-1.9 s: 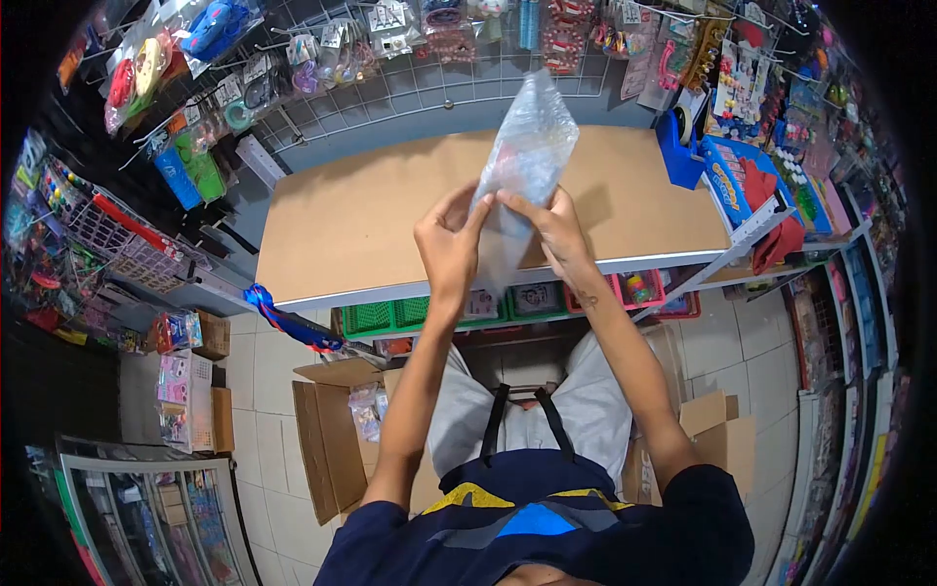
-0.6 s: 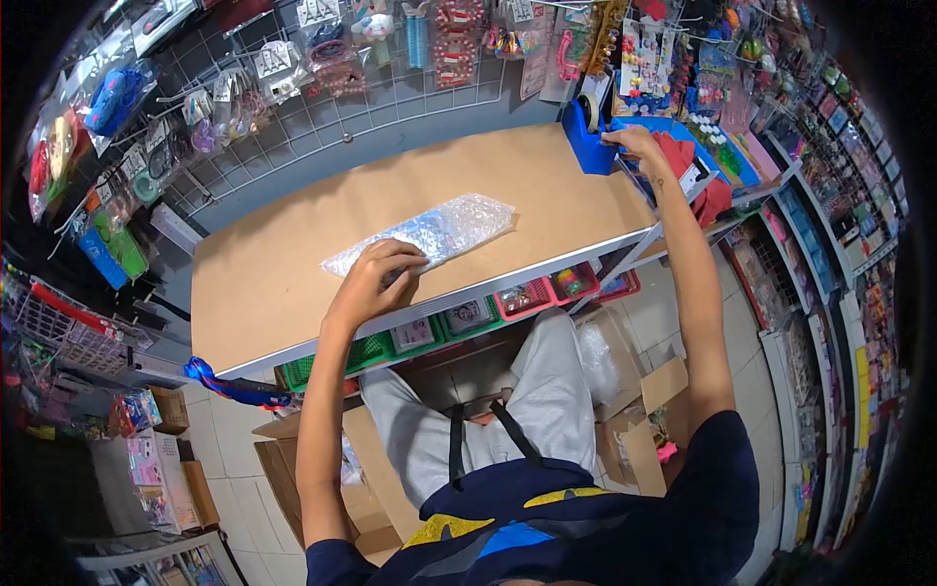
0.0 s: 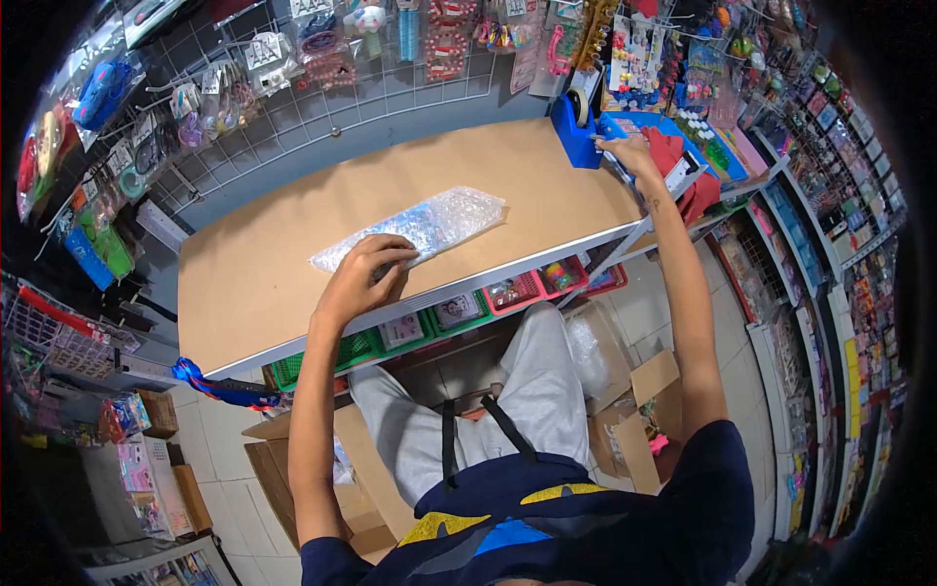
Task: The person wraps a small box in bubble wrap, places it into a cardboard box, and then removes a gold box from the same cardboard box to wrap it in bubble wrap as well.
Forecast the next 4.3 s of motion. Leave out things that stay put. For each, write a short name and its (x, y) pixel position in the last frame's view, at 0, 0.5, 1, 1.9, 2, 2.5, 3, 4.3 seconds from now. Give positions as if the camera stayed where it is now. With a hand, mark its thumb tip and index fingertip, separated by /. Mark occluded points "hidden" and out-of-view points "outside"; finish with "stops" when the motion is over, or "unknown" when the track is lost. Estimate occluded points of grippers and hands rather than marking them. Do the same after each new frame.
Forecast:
left hand: (401, 267)/(413, 255) (405, 266)/(410, 254) (405, 256)/(406, 245) (402, 255)/(393, 239) (401, 255)/(392, 236) (401, 258)/(397, 232) (416, 274)/(419, 249) (403, 237)/(399, 225)
right hand: (594, 143)/(599, 149) (596, 151)/(600, 152) (475, 209)/(473, 205) (411, 253)/(413, 239) (413, 252)/(417, 240) (414, 231)/(439, 206) (467, 199)/(475, 184) (439, 202)/(432, 198)

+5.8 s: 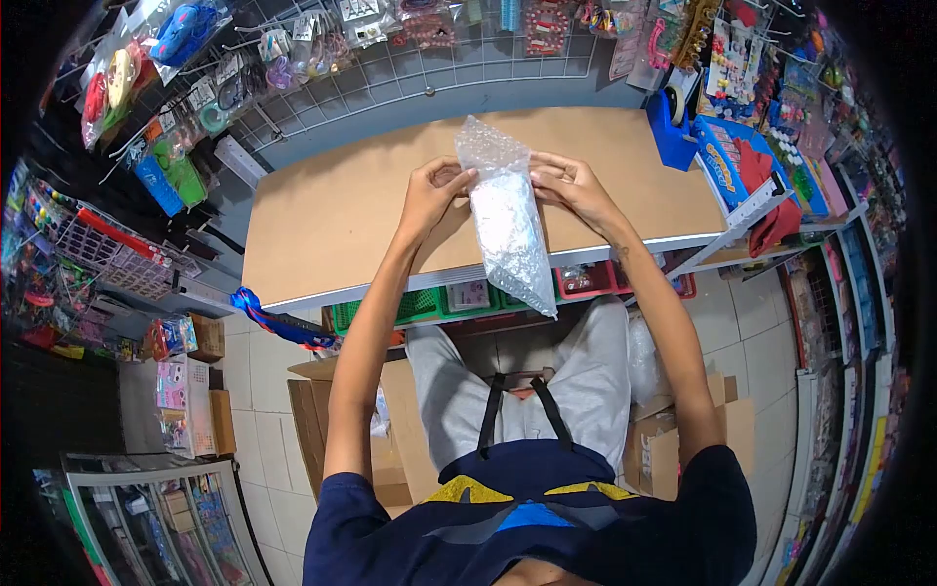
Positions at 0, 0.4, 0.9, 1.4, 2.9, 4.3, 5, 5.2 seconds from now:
small box wrapped in bubble wrap: (507, 215) (509, 215) (495, 223) (483, 211) (466, 217) stops
left hand: (475, 175)/(471, 168) (474, 175)/(465, 166) (513, 231)/(493, 197) (501, 243)/(522, 209) (504, 238)/(511, 208) (494, 239)/(475, 195) stops
right hand: (533, 173)/(524, 155) (525, 165)/(525, 155) (540, 208)/(532, 186) (542, 211)/(548, 208) (519, 205)/(533, 201) (522, 223)/(519, 216) (512, 226)/(522, 217) (512, 221)/(522, 214)

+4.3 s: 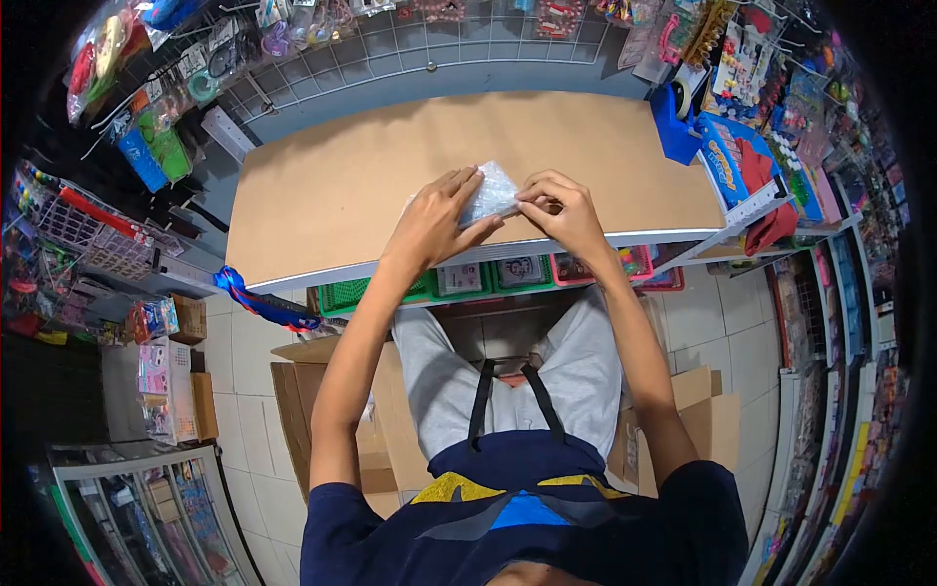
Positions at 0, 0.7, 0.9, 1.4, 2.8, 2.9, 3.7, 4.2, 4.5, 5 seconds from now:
left hand: (496, 221)/(477, 174) (493, 223)/(473, 175) (494, 223)/(472, 176) (480, 208)/(476, 181) (467, 232)/(477, 199) (465, 229)/(476, 198) (465, 216)/(478, 185) (465, 206)/(476, 182) (424, 205)/(431, 172) (475, 258)/(470, 214)
right hand: (525, 206)/(522, 199) (515, 208)/(526, 200) (515, 204)/(526, 196) (518, 224)/(515, 208) (495, 225)/(501, 208) (494, 224)/(501, 209) (495, 215)/(500, 186) (467, 284)/(448, 234) (466, 280)/(450, 233) (488, 263)/(481, 198)

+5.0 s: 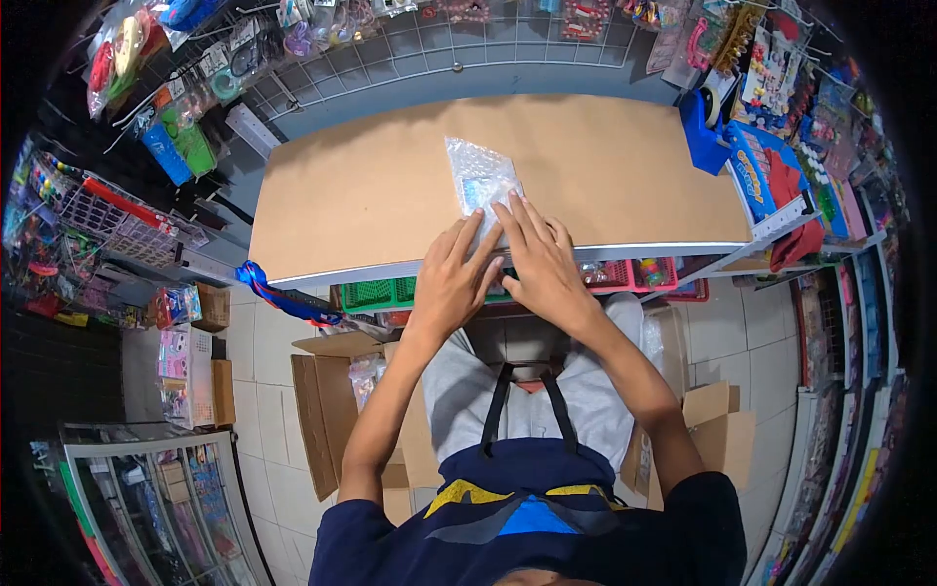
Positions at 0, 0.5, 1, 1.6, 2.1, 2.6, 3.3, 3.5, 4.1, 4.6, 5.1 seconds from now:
small box wrapped in bubble wrap: (485, 192) (486, 189) (492, 194) (499, 185) stops
left hand: (496, 264)/(493, 220) (510, 253)/(505, 214) (520, 244)/(528, 206) stops
right hand: (510, 270)/(503, 204) (511, 272)/(500, 199) (689, 139)/(693, 130) (717, 131)/(718, 141) (720, 132)/(726, 144) (718, 150)/(717, 155) (693, 163)/(692, 159) (612, 162)/(609, 156) (513, 167)/(510, 164) (502, 177)/(502, 177) (503, 172)/(520, 153)

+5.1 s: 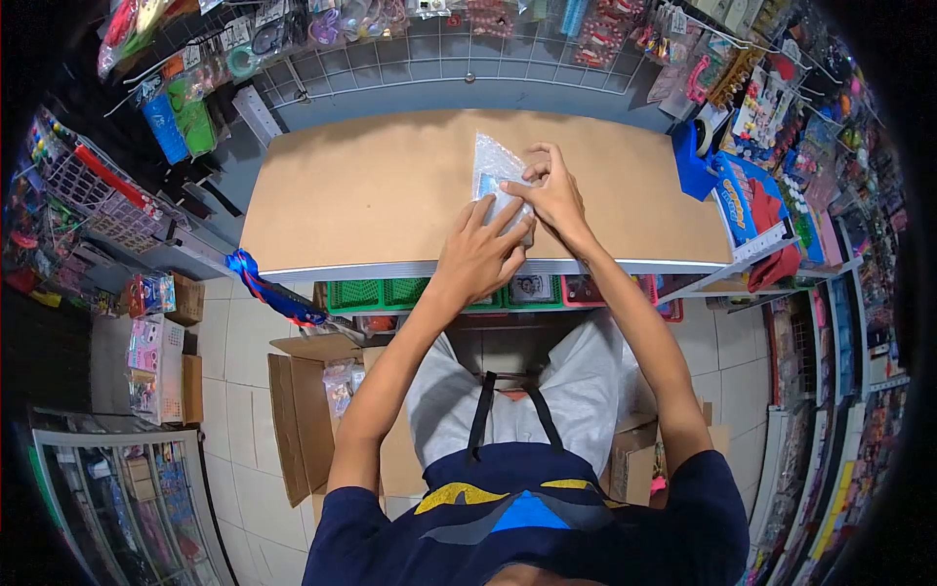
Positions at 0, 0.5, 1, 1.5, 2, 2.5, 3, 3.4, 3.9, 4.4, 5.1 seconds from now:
small box wrapped in bubble wrap: (501, 189) (503, 194) (488, 236) (489, 238) (480, 226) (478, 218) (478, 219) (473, 216) (469, 217) (474, 216) (481, 217)
left hand: (518, 250)/(529, 216) (497, 257)/(513, 227) (426, 250)/(440, 221) (464, 271)/(486, 238) (467, 274)/(487, 245) (484, 252)/(478, 241) (479, 243)/(470, 229) (484, 252)/(492, 222) (476, 258)/(488, 226) (479, 259)/(487, 230) (494, 247)/(490, 210)
right hand: (509, 182)/(525, 167) (550, 165)/(551, 157) (521, 227)/(507, 208) (548, 276)/(524, 255) (532, 251)/(519, 241) (509, 232)/(514, 224) (502, 220)/(503, 218) (502, 204)/(501, 198) (498, 201)/(497, 195) (497, 198)/(499, 191) (509, 233)/(512, 206)

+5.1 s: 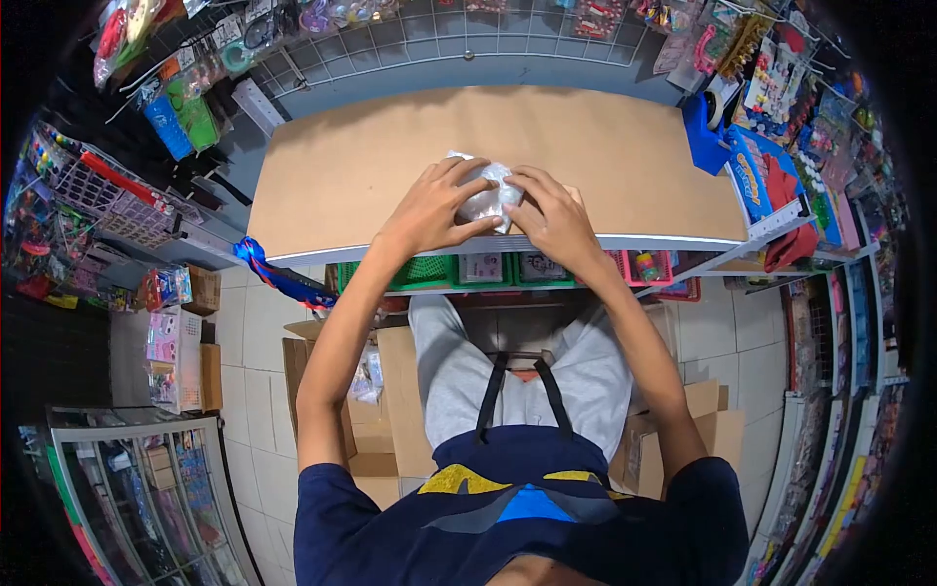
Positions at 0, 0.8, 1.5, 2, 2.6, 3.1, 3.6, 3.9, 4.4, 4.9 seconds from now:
small box wrapped in bubble wrap: (482, 193) (482, 193) (486, 204) (486, 205) (494, 206) (507, 187) stops
left hand: (495, 223)/(491, 186) (476, 208)/(487, 167) (465, 213)/(471, 185) (474, 214)/(476, 185) (472, 212)/(478, 192) (487, 198)/(490, 179) (486, 197)/(490, 178) (486, 198)/(488, 178) (488, 202)/(492, 179) (493, 206)/(489, 180)
right hand: (510, 209)/(513, 181) (509, 211)/(502, 171) (518, 237)/(522, 191) (498, 210)/(515, 180) (547, 185)/(554, 170) (719, 128)/(726, 136) (721, 128)/(720, 137) (722, 147)/(727, 155) (719, 152)/(723, 156) (688, 157)/(687, 155)

